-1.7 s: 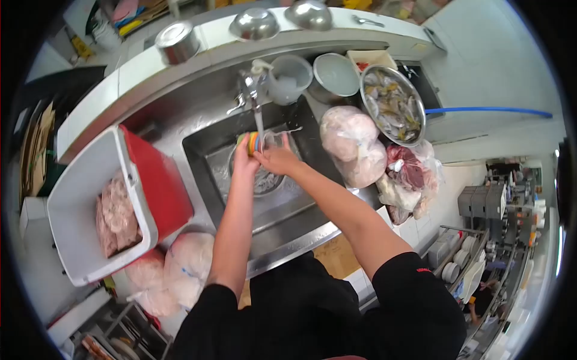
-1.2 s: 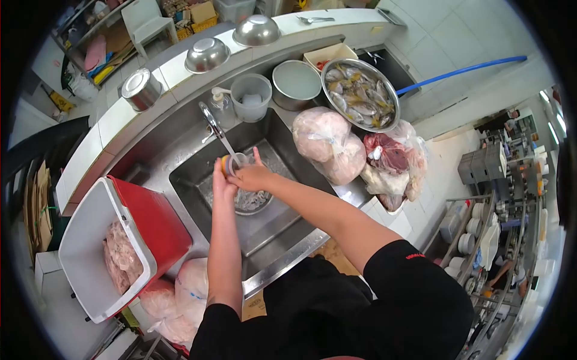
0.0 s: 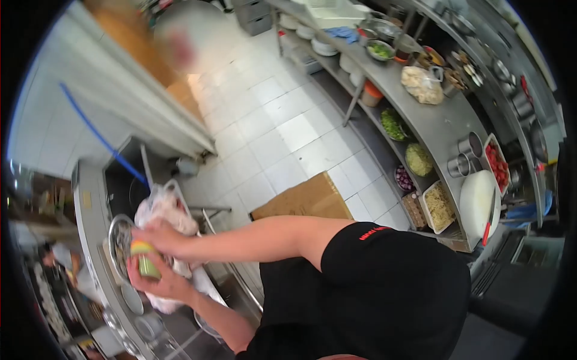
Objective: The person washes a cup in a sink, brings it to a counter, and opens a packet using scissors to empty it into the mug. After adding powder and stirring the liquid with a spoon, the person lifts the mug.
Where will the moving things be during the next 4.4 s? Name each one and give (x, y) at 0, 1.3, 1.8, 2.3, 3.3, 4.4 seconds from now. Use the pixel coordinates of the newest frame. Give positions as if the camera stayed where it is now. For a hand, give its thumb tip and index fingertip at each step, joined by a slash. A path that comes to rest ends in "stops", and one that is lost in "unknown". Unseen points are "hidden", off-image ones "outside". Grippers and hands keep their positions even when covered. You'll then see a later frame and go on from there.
striped ceramic mug: (145, 258) (352, 40) (332, 12) (338, 14) stops
white plastic basket: (332, 11) (331, 4) outside stops
red powder sachet: hidden hidden hidden hidden outside (343, 29)
left hand: (150, 254)/(134, 259) (323, 18)/(330, 16) outside (334, 15)/(335, 11) outside (346, 26)/(347, 31)
right hand: (136, 233)/(140, 244) (356, 37)/(356, 40) (328, 16)/(328, 14) (343, 27)/(346, 30) outside (376, 48)/(379, 53)

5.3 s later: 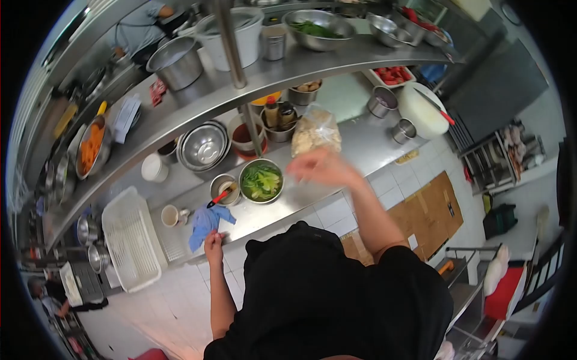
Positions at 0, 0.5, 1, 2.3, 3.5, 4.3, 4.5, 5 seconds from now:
red powder sachet: (218, 236) (242, 255) (270, 220) hidden hidden hidden (287, 169) (285, 195)
steel utensil pot: (410, 27) (416, 26) (432, 39) (281, 161) stops
small steel pot with red brush: (225, 191) (225, 191) (225, 191) (208, 188) (271, 197) stops
red-handled scissors: hidden hidden hidden (293, 168) (283, 163) (290, 171) (294, 171) (298, 184)
left hand: (215, 234)/(218, 234) (235, 248)/(238, 246) (265, 211)/(272, 214) (211, 195)/(214, 201) (270, 207)/(272, 208) (285, 164)/(288, 166) (289, 165)/(290, 167) (282, 190)/(294, 189)
right hand: (296, 173)/(293, 172) (411, 31)/(421, 23) (447, 49)/(449, 49) (295, 179)/(294, 170) (294, 155)/(289, 147) (324, 175)/(307, 166) (312, 180)/(297, 160) (317, 183)/(303, 181)

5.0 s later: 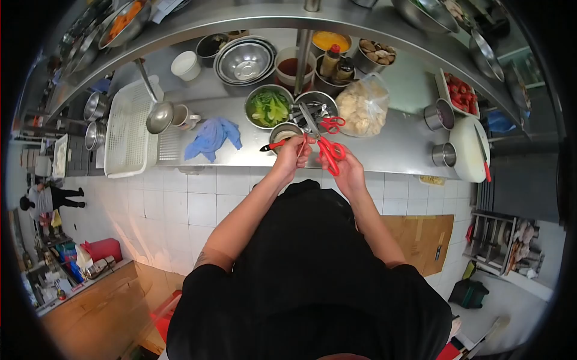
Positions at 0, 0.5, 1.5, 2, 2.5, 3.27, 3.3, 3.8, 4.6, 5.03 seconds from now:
red powder sachet: (303, 145) (304, 126) (307, 130) (345, 136) (347, 154) (261, 183) (257, 184) (246, 175) (265, 173) (231, 191)
red-handled scissors: (322, 141) (332, 149) (320, 151) (352, 159) (477, 121) (329, 123) (328, 124) (323, 117) (330, 114) (330, 114)
left hand: (302, 138)/(314, 144) (306, 128)/(306, 135) (306, 133)/(307, 136) (345, 138)/(343, 144) (349, 144)/(350, 152) (254, 179)/(262, 183) (252, 180)/(260, 184) (242, 174)/(251, 178) (258, 164)/(266, 169) (218, 185)/(228, 187)
right hand: (341, 150)/(328, 141) (330, 166)/(329, 149) (321, 168)/(321, 156) (350, 173)/(352, 161) (477, 137)/(484, 125) (343, 134)/(341, 123) (340, 131)/(338, 122) (324, 109)/(329, 110) (378, 156)/(380, 153) (378, 156)/(379, 155)

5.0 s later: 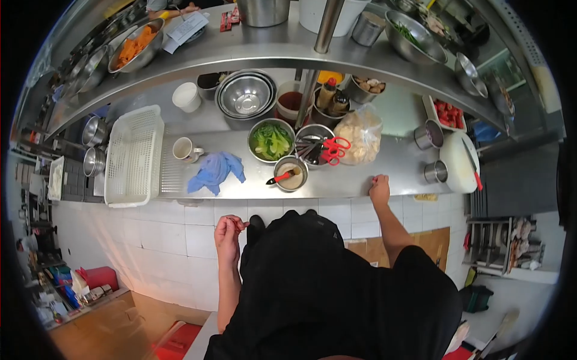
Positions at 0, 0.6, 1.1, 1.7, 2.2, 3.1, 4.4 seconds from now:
red powder sachet: (243, 224) (211, 208) (206, 185) (177, 172) (173, 167) (180, 181) (200, 195)
small red sachet tip: (373, 182) (348, 187) hidden hidden hidden hidden hidden
left hand: (230, 219)/(239, 220) (205, 204)/(215, 206) (195, 180)/(204, 174) (170, 173)/(177, 163) (170, 172)/(172, 160) (175, 189)/(172, 172) (191, 199)/(200, 191)
right hand: (375, 182)/(376, 180) (352, 187)/(350, 183) (227, 185)/(222, 187) (187, 174)/(183, 180) (184, 170)/(181, 174) (190, 182)/(184, 180) (209, 192)/(207, 191)

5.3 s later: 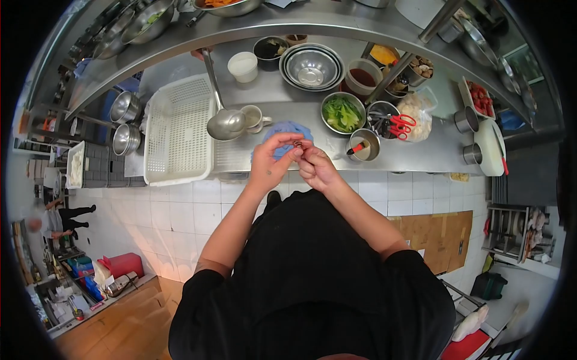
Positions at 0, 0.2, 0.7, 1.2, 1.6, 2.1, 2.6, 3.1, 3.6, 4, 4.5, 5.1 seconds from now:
red powder sachet: (298, 145) (295, 145) (302, 152) (297, 151) (296, 149) (290, 145) (274, 137) (256, 110) (246, 114) (240, 110) (240, 111) (245, 111)
left hand: (300, 150)/(298, 137) (299, 151)/(299, 136) (298, 150)/(298, 141) (294, 148)/(293, 139) (293, 145)/(289, 138) (283, 144)/(279, 141) (263, 159)/(254, 139) (242, 182)/(243, 176) (232, 146)/(231, 138) (248, 115)/(244, 101) (250, 117)/(248, 106) (250, 118)/(249, 109)
right hand: (308, 147)/(301, 148) (310, 148)/(299, 149) (310, 154)/(300, 156) (308, 152)/(299, 155) (307, 150)/(298, 154) (297, 148)/(294, 147) (285, 139)/(281, 140) (264, 104)/(264, 103) (258, 105)/(253, 107) (251, 110)/(249, 110) stops

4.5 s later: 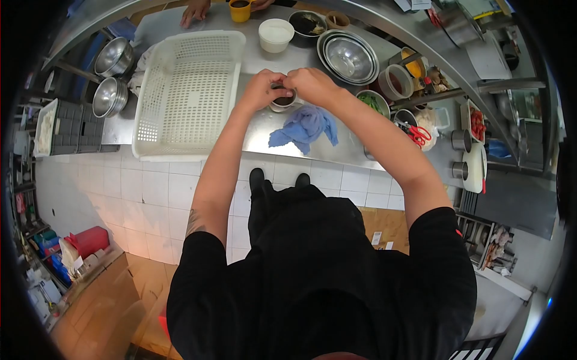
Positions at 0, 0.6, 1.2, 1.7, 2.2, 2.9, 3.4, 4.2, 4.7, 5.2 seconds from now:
red powder sachet: (280, 86) (285, 88) (290, 86) (290, 87) (353, 120) (455, 215) (483, 216) (493, 179) hidden hidden
left hand: (289, 95)/(288, 83) (287, 96)/(288, 86) (291, 94)/(291, 83) (290, 93)/(287, 82) (296, 129)/(295, 118) (453, 220)/(456, 215) (482, 219)/(483, 216) (495, 179)/(496, 176) (498, 184)/(501, 179) (463, 213)/(463, 207)
right hand: (296, 90)/(295, 89) (295, 86)/(291, 85) (295, 82)/(298, 82) (294, 90)/(296, 85) (359, 125)/(352, 127) (438, 216)/(435, 218) (488, 224)/(487, 220) (493, 181)/(491, 178) (497, 179)/(496, 175) (485, 153)/(485, 152)

